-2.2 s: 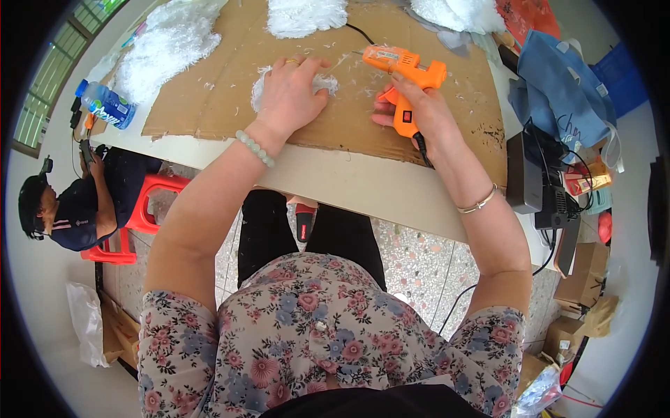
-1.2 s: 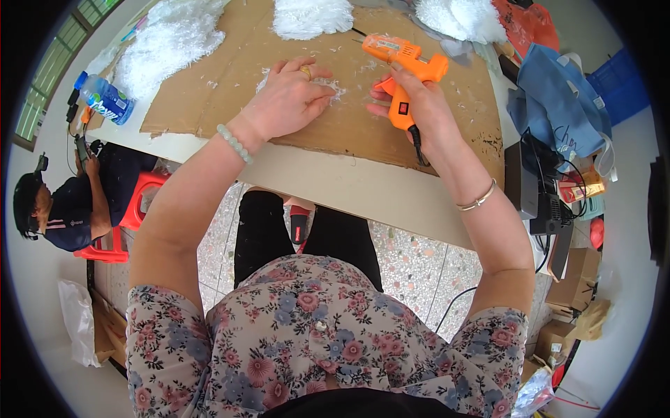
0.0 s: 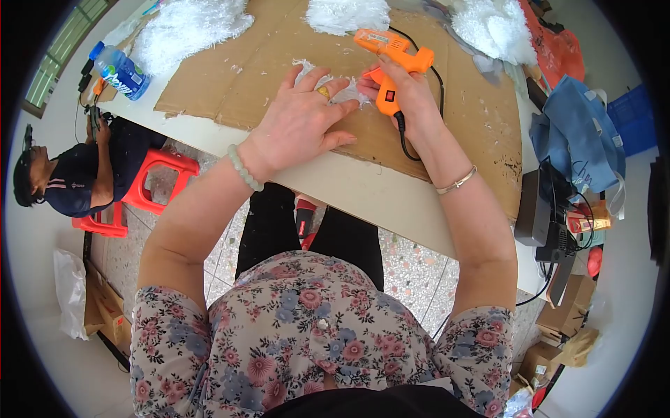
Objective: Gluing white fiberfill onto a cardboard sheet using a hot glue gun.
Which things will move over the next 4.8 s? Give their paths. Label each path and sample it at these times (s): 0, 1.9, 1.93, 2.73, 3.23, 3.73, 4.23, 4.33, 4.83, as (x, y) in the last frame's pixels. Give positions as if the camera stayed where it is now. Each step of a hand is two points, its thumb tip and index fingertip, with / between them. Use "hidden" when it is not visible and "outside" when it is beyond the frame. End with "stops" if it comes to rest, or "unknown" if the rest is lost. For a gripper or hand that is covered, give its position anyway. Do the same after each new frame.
orange hot glue gun: (397, 57) (394, 50) (393, 49) (399, 96) (393, 99) (384, 100) (371, 96) (370, 98) (362, 93)
white fluffy fabric piece: (335, 86) (323, 88) (323, 88) (323, 87) (320, 88) (325, 86) (312, 84) (316, 84) (318, 86)
left hand: (349, 136)/(352, 103) (285, 112)/(287, 104) (286, 112)/(289, 103) (297, 110)/(301, 99) (297, 110)/(300, 98) (301, 113)/(303, 93) (291, 110)/(289, 76) stops
right hand: (385, 58)/(374, 65) (379, 63)/(368, 64) (380, 63)/(369, 65) (391, 122)/(396, 116) (387, 126)/(392, 121) (378, 123)/(383, 121) (368, 122)/(376, 121) (367, 123)/(376, 122) (357, 116)/(366, 120)

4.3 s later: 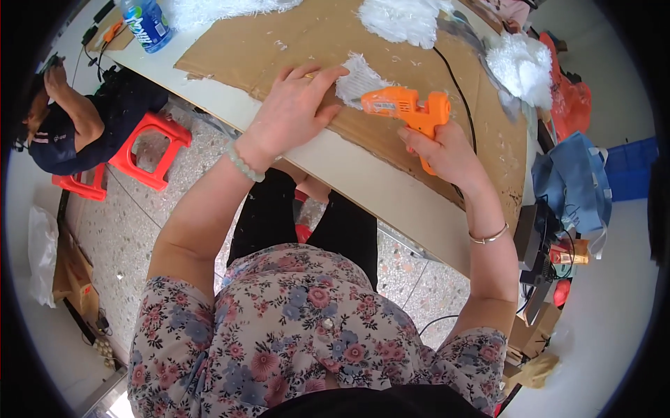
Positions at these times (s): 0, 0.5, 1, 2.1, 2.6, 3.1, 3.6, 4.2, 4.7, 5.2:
orange hot glue gun: (412, 113) (406, 106) (396, 96) (420, 105) (430, 116) (460, 94) (446, 78) (444, 76) (458, 82) (457, 86)
white fluffy fabric piece: (366, 85) (367, 87) (364, 87) (368, 87) (370, 88) (381, 91) (376, 88) (367, 81) (365, 79) (372, 80)
left hand: (334, 104)/(345, 71) (332, 107)/(345, 73) (332, 108)/(345, 71) (331, 106)/(343, 72) (339, 98)/(356, 67) (356, 111)/(362, 100) (360, 99)/(358, 98) (350, 73)/(347, 61) (347, 56)/(338, 50) (346, 83)/(345, 72)
right hand: (405, 135)/(410, 136) (397, 127)/(402, 131) (387, 118)/(395, 126) (411, 126)/(413, 133) (424, 138)/(428, 145) (447, 97)/(435, 100) (433, 76)/(419, 74) (428, 76)/(416, 72) (443, 78)/(429, 77) (443, 80)/(432, 78)

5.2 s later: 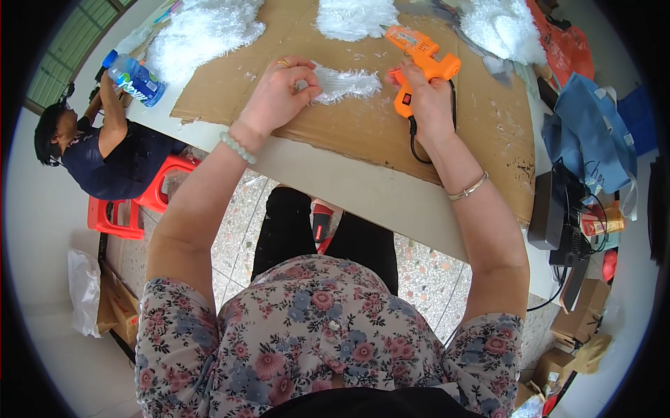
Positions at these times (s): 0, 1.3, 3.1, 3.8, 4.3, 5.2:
left hand: (317, 93)/(312, 83) (297, 85)/(292, 86) (322, 45)/(323, 45) (316, 59)/(305, 56) (330, 83)/(327, 62) (163, 3)/(158, 8)
right hand: (405, 61)/(397, 63) (408, 62)/(400, 63) (405, 63)/(396, 66) (403, 64)/(397, 66) (408, 66)/(403, 64) (413, 73)/(403, 78)

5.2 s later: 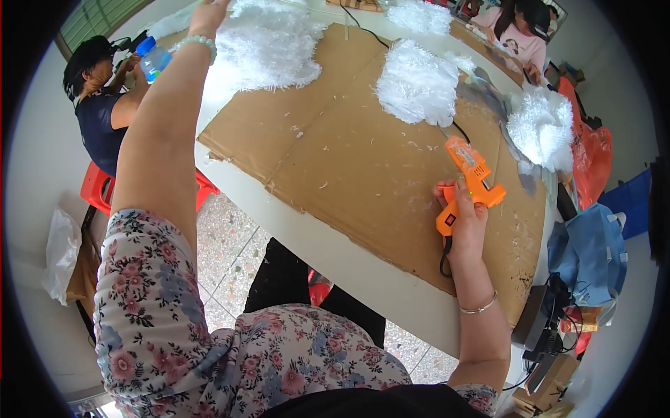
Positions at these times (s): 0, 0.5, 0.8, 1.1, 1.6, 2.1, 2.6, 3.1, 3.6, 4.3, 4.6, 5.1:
orange hot glue gun: (471, 186) (472, 189) (422, 193) (448, 198) (397, 165) (393, 164) (406, 171) (497, 195) (532, 216) (513, 206) (509, 209) (508, 210)
left hand: outside/(223, 0) (357, 152)/(357, 144) (396, 258)/(410, 230) (429, 249)/(436, 233) (390, 195)/(395, 190) (382, 194)/(388, 187) (395, 201)/(399, 193) (448, 235)/(459, 214) (492, 245)/(496, 218) (419, 83)/(419, 82) (411, 53)/(415, 51) (472, 34)/(466, 33)
right hand: (462, 182)/(451, 182) (462, 193)/(453, 181) (408, 217)/(405, 196) (452, 253)/(455, 236) (554, 367)/(557, 371) (539, 350)/(553, 357) (559, 358)/(567, 365) (451, 299)/(465, 253) (504, 223)/(495, 215) (498, 205)/(487, 196) (493, 208)/(483, 200) (492, 208)/(483, 201)

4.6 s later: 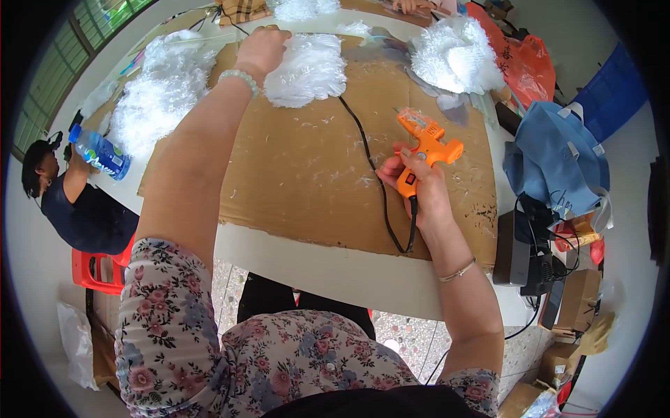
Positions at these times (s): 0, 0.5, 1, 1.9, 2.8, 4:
orange hot glue gun: (427, 144) (426, 145) (430, 146) (430, 147) (349, 122) (331, 130)
white fluffy fabric piece: hidden hidden (338, 148) (296, 158) (299, 174) (283, 170)
left hand: (279, 44)/(284, 39) outside (308, 105)/(315, 100) (298, 144)/(296, 136) (271, 169)/(278, 160) (262, 143)/(264, 141)
right hand: (406, 151)/(397, 147) (404, 151)/(395, 148) (407, 148)/(399, 146) (406, 147)/(398, 144) (330, 151)/(328, 134) (315, 160)/(315, 149)

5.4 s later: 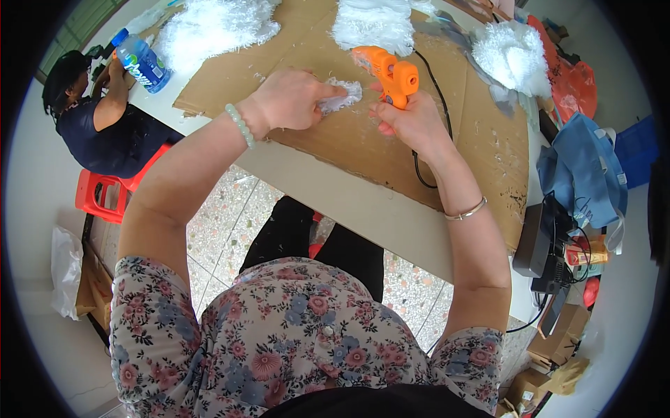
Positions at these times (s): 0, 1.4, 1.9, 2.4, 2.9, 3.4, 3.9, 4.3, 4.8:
orange hot glue gun: (392, 75) (395, 70) (431, 42) (403, 64) (401, 69) (398, 68) (398, 71) (395, 70) (402, 67)
left hand: (315, 106)/(340, 92) (327, 92)/(322, 85) (356, 121)/(360, 117) (357, 147)/(371, 137) (354, 140)/(369, 130) (309, 87)/(307, 80) (297, 74)/(304, 69) (289, 81)/(290, 54) (336, 69)/(339, 66)
right hand: (375, 106)/(373, 92) (371, 82)/(368, 84) (404, 52)/(394, 51) (376, 79)/(372, 76) (378, 84)/(371, 77) stops

